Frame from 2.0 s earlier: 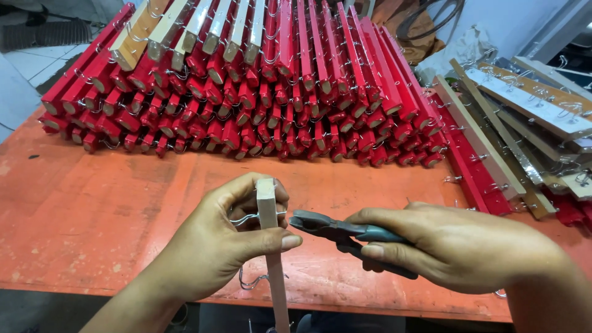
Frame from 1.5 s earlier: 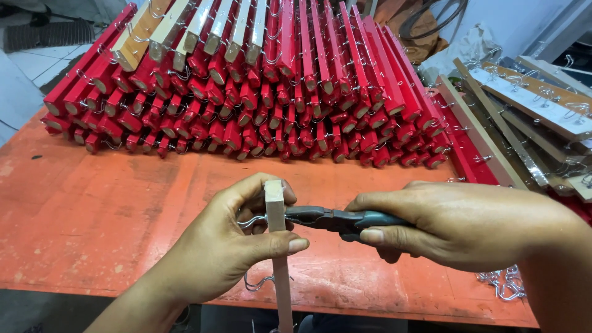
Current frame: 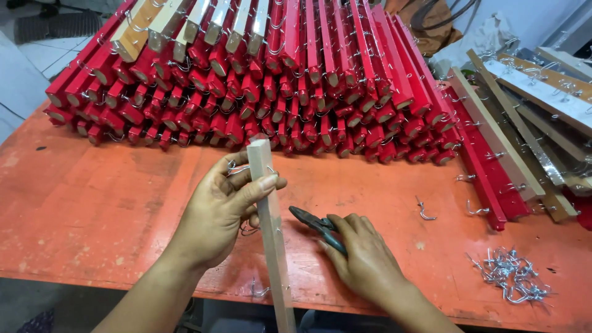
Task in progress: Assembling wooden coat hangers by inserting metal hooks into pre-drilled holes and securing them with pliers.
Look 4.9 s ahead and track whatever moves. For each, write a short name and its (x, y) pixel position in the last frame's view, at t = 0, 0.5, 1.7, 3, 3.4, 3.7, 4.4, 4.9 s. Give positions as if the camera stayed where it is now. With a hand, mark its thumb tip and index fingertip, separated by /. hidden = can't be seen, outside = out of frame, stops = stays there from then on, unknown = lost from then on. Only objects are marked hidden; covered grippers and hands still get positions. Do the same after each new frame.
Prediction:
pliers with dark teal handles: (322, 228) (323, 230) (333, 236) stops
light wooden hanger bar with hooks: (275, 245) (275, 234) (309, 214) (300, 198) (290, 191) (296, 193) (294, 193) (291, 192)
left hand: (270, 179)/(260, 157) (251, 164)/(252, 142) (296, 162)/(302, 157) (309, 148)/(305, 162) (295, 151)/(290, 166) (301, 156)/(299, 169) (298, 152)/(292, 170) (296, 150)/(293, 168)
right hand: (321, 245)/(327, 222) (319, 248)/(328, 220) (313, 246)/(316, 254) (335, 140)/(333, 154) (319, 143)/(322, 140) (325, 142)/(331, 164) (323, 143)/(328, 164) (323, 147)/(321, 139)

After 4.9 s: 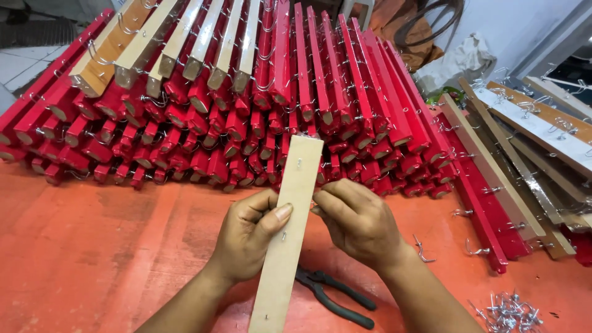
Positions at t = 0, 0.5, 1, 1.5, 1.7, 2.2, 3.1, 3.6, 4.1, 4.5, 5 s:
right hand: (318, 205)/(316, 197) (317, 195)/(320, 217) (316, 205)/(317, 214) (311, 205)/(314, 195) (320, 203)/(314, 199) (317, 197)/(322, 217) (313, 203)/(309, 204) (313, 195)/(311, 200) (315, 202)/(309, 198) (316, 194)/(306, 203) (317, 194)/(310, 190)

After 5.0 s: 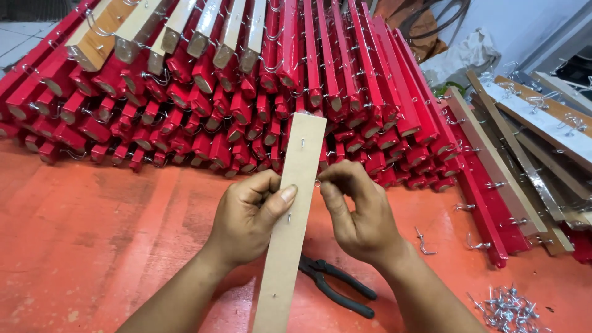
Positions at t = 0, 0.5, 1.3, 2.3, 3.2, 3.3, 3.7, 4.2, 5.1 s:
light wooden hanger bar with hooks: (285, 240) (271, 244) (290, 244) (241, 221) (291, 145) (284, 144) (244, 130) (239, 130) (232, 128)
left hand: (292, 189)/(288, 207) (295, 188)/(297, 208) (298, 198)/(287, 213) (221, 146)/(230, 165) (292, 188)/(300, 190) (280, 180)/(282, 192) (241, 156)/(250, 173) (238, 155)/(250, 174) (230, 152)/(244, 171)
right hand: (327, 182)/(320, 177) (315, 192)/(316, 186) (324, 182)/(316, 188) (262, 275)/(276, 269) (310, 191)/(307, 189) (310, 193)/(301, 188) (288, 216)/(291, 232) (285, 229)/(279, 224) (290, 229)/(289, 231)

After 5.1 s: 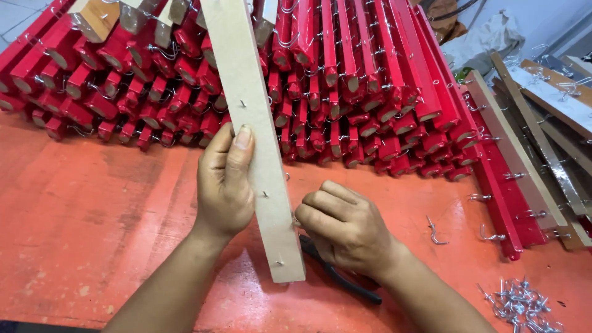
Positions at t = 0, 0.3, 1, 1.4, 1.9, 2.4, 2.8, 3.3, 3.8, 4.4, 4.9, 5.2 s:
light wooden hanger bar with hooks: (247, 106) (255, 112) (258, 112) (252, 109) (256, 113) (264, 116) (257, 118) (261, 118) (255, 113) (246, 110) (255, 112) (260, 115)
left hand: (245, 133)/(259, 153) (254, 143)/(252, 168) (255, 141)/(254, 168) (249, 132)/(254, 160) (256, 141)/(253, 167) (262, 143)/(269, 168) (257, 148)/(253, 169) (262, 148)/(252, 174) (255, 141)/(245, 171) (246, 138)/(249, 163) (254, 140)/(245, 172) (260, 144)/(254, 168)
right hand: (305, 215)/(303, 217) (299, 206)/(311, 231) (297, 209)/(303, 232) (309, 223)/(300, 214) (297, 205)/(307, 228) (304, 227)/(300, 220) (297, 208)/(310, 229) (304, 223)/(304, 222) (299, 209)/(300, 221) (302, 225)/(301, 219) (302, 217)/(303, 226) (295, 208)/(300, 224)

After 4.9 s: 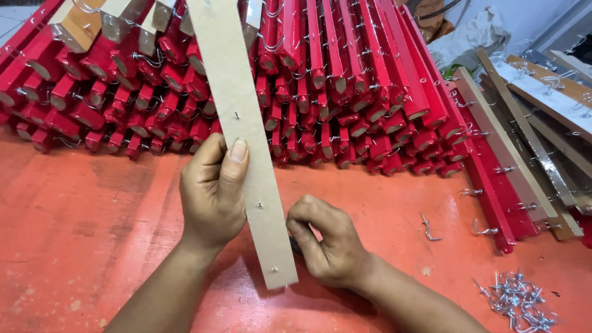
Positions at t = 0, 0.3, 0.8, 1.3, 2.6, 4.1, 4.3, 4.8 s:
light wooden hanger bar with hooks: (240, 117) (248, 120) (239, 119) (255, 111) outside outside stops
left hand: (240, 145)/(232, 178) (246, 149)/(242, 173) (241, 147)/(236, 177) (256, 147)/(252, 176) (270, 13)/outside (270, 16)/(265, 2) (270, 11)/outside (268, 13)/outside
right hand: (292, 221)/(294, 230) (286, 211)/(291, 228) (291, 215)/(297, 230) (285, 232)/(301, 226) outside/(302, 6) outside outside outside

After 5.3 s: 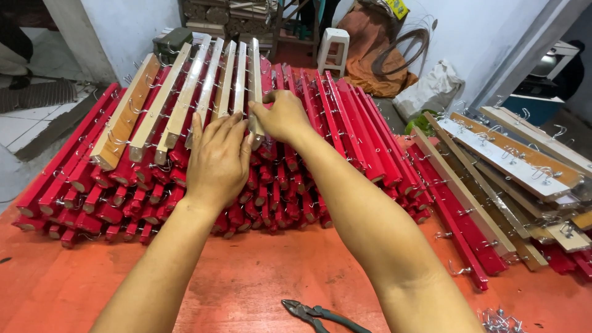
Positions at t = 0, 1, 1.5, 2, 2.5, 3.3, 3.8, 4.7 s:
light wooden hanger bar with hooks: (255, 90) (287, 93) hidden hidden hidden hidden hidden hidden
dark gray wooden hanger bar with hooks: (516, 137) (516, 137) (516, 137) (516, 137) (516, 137) (546, 150) (552, 147) (559, 120)
left hand: (253, 137)/(246, 123) (318, 141)/(318, 116) (484, 161)/(483, 149) (518, 173)/(493, 181) (531, 174)/(500, 178) (521, 176)/(495, 178) (512, 177)/(489, 178) (511, 169)/(482, 169)
right hand: (250, 104)/(263, 104) (345, 156)/(360, 127) (583, 142)/outside (543, 164)/(550, 163) (579, 167)/(590, 176) outside outside outside

